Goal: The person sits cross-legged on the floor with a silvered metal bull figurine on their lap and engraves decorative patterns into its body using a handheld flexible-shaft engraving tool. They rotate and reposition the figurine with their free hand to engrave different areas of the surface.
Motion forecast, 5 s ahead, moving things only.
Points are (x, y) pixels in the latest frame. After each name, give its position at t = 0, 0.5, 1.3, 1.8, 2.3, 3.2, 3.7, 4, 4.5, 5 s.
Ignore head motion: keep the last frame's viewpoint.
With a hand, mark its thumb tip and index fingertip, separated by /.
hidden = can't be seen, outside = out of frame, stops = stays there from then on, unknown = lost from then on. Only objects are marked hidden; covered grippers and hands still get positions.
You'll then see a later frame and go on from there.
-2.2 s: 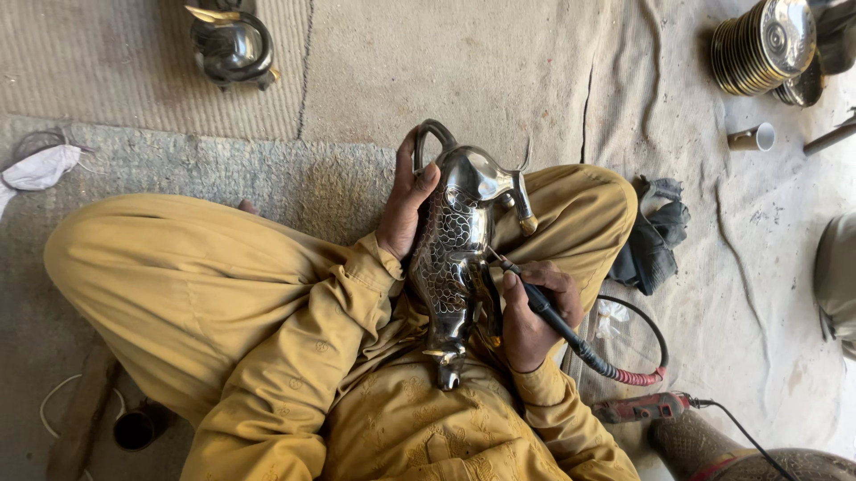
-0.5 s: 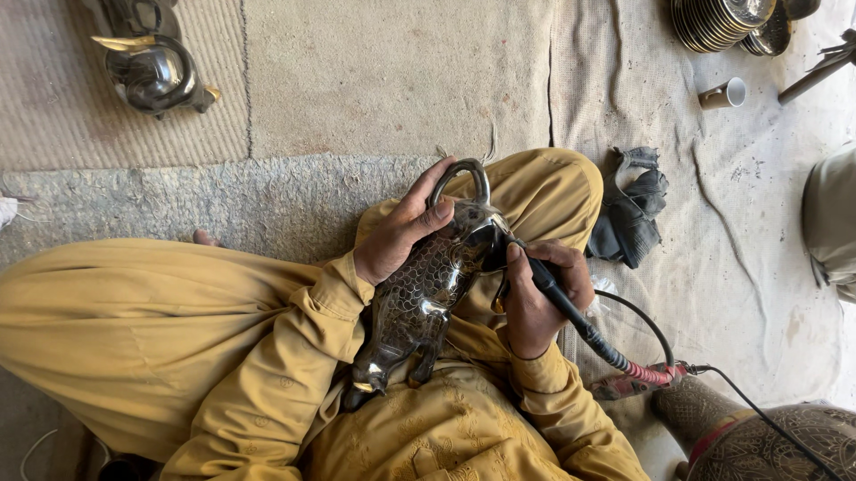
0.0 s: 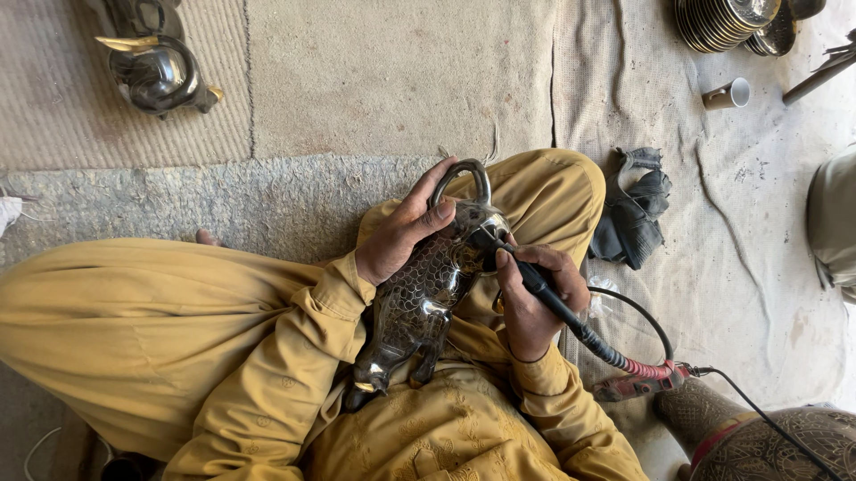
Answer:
black flexible-shaft engraving tool: (544, 291) (529, 292) (557, 267) (558, 271) (553, 273) (546, 280) (546, 274) (541, 276) (528, 276) (537, 279)
right hand: (504, 253)/(520, 256) (486, 257)/(504, 256) (512, 234)/(529, 234) (516, 237)/(529, 243) (512, 248)/(525, 251) (508, 240)/(521, 246) (504, 234)/(521, 240) (497, 237)/(513, 241) (483, 243)/(500, 243) (497, 245)/(511, 245)

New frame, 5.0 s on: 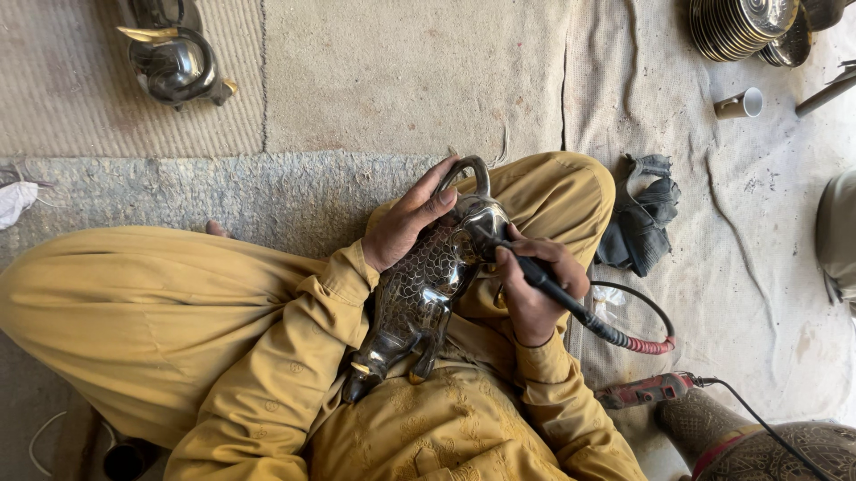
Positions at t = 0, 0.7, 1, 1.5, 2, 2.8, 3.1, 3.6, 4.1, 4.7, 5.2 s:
right hand: (504, 246)/(518, 247) (515, 237)/(531, 244) (515, 243)/(529, 248) (514, 250)/(527, 254) (514, 258)/(524, 260) (509, 238)/(525, 242) (506, 245)/(521, 249) (500, 245)/(516, 245) (499, 242)/(513, 245) (511, 256)/(523, 262) (507, 260)/(518, 267)

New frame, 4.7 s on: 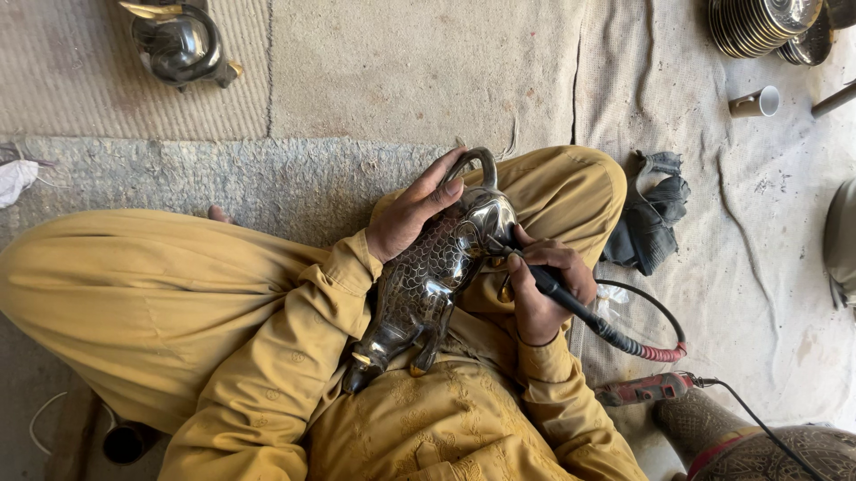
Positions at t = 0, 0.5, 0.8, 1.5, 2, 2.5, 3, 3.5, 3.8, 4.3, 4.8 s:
black flexible-shaft engraving tool: (555, 291) (553, 293) (555, 293) (554, 291) (549, 286) (552, 282) stops
right hand: (517, 251)/(528, 258) (512, 256)/(524, 263) (515, 253)/(527, 264) (516, 248)/(527, 260) (509, 247)/(522, 253) (515, 240)/(530, 247) (515, 239)/(530, 246) stops

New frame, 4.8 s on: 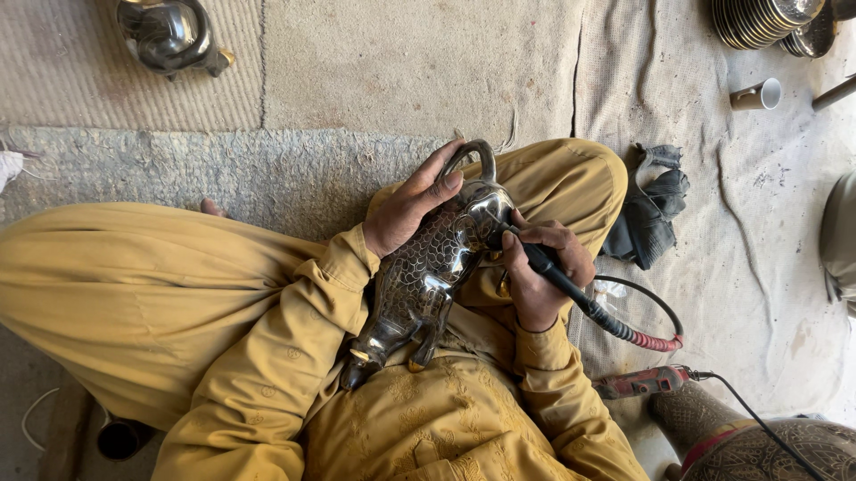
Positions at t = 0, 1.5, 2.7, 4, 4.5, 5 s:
silvered metal bull figurine: (432, 265) (432, 266) (432, 264) (456, 242) (455, 249) (453, 250)
black flexible-shaft engraving tool: (550, 271) (551, 279) (542, 273) (613, 294) (587, 279) (583, 268)
left hand: (453, 176)/(462, 147) (455, 175)/(463, 145) (454, 176)/(463, 145) (428, 128)/(441, 168) (453, 188)/(450, 138) (444, 191)/(455, 148)
right hand: (508, 231)/(523, 237) (507, 238)/(520, 247) (496, 239)/(513, 238) (587, 256)/(606, 257) (542, 241)/(568, 245) (537, 230)/(554, 233)

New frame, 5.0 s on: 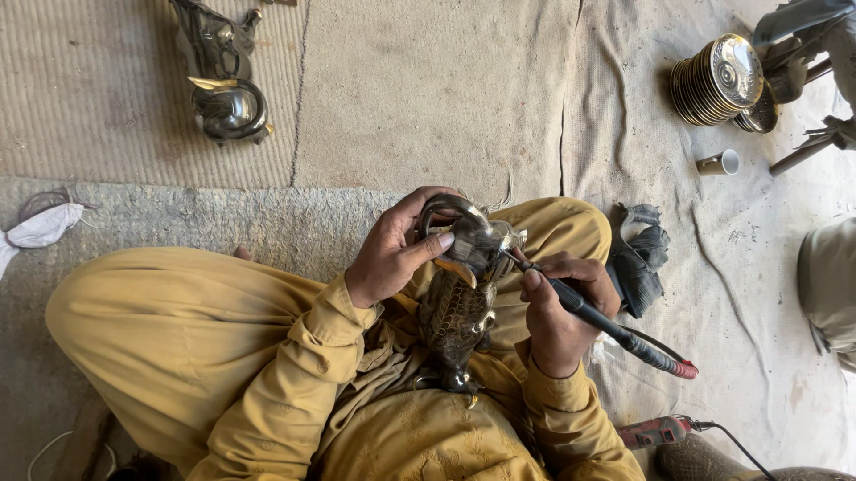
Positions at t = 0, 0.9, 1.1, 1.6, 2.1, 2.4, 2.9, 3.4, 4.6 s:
black flexible-shaft engraving tool: (578, 306) (575, 306) (577, 307) (576, 314) (569, 316) (572, 313) (565, 313) (566, 308) (559, 304)
right hand: (535, 272)/(550, 275) (522, 278)/(537, 279) (526, 282)/(540, 281) (533, 283)/(547, 286) (523, 287)/(538, 290) (531, 284)/(544, 287) (525, 283)/(539, 286) (530, 277)/(544, 280) (523, 274)/(538, 275)

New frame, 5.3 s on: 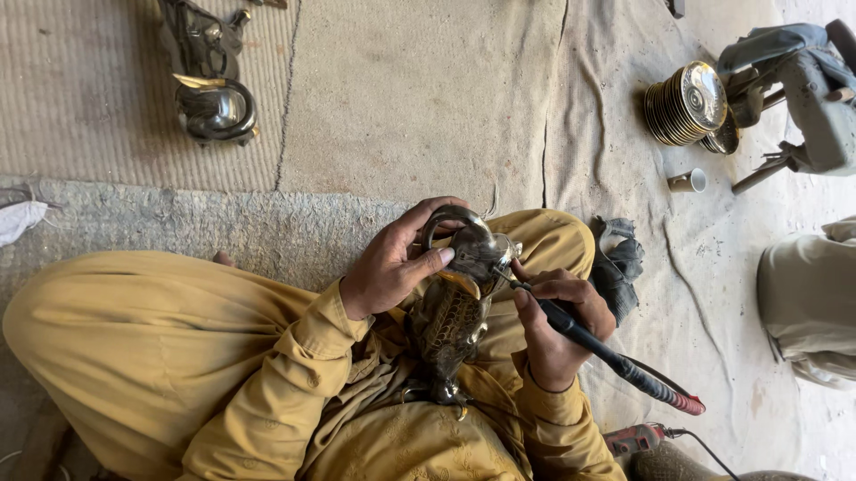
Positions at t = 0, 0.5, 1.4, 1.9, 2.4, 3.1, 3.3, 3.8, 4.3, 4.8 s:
black flexible-shaft engraving tool: (567, 325) (566, 323) (563, 317) (570, 315) (569, 327) (561, 324) (562, 321) (559, 313) (558, 305) (564, 307)
left hand: (452, 254)/(465, 209) (454, 251)/(468, 204) (453, 250)/(467, 205) (455, 250)/(469, 204) (465, 253)/(478, 201) (466, 252)/(480, 203) (468, 251)/(478, 198) stops
right hand: (518, 290)/(538, 292) (517, 288)/(534, 292) (516, 285)/(534, 287) (530, 276)/(545, 283) (519, 288)/(537, 290) (510, 286)/(527, 286) (513, 281)/(528, 283) (504, 277)/(522, 271) stops

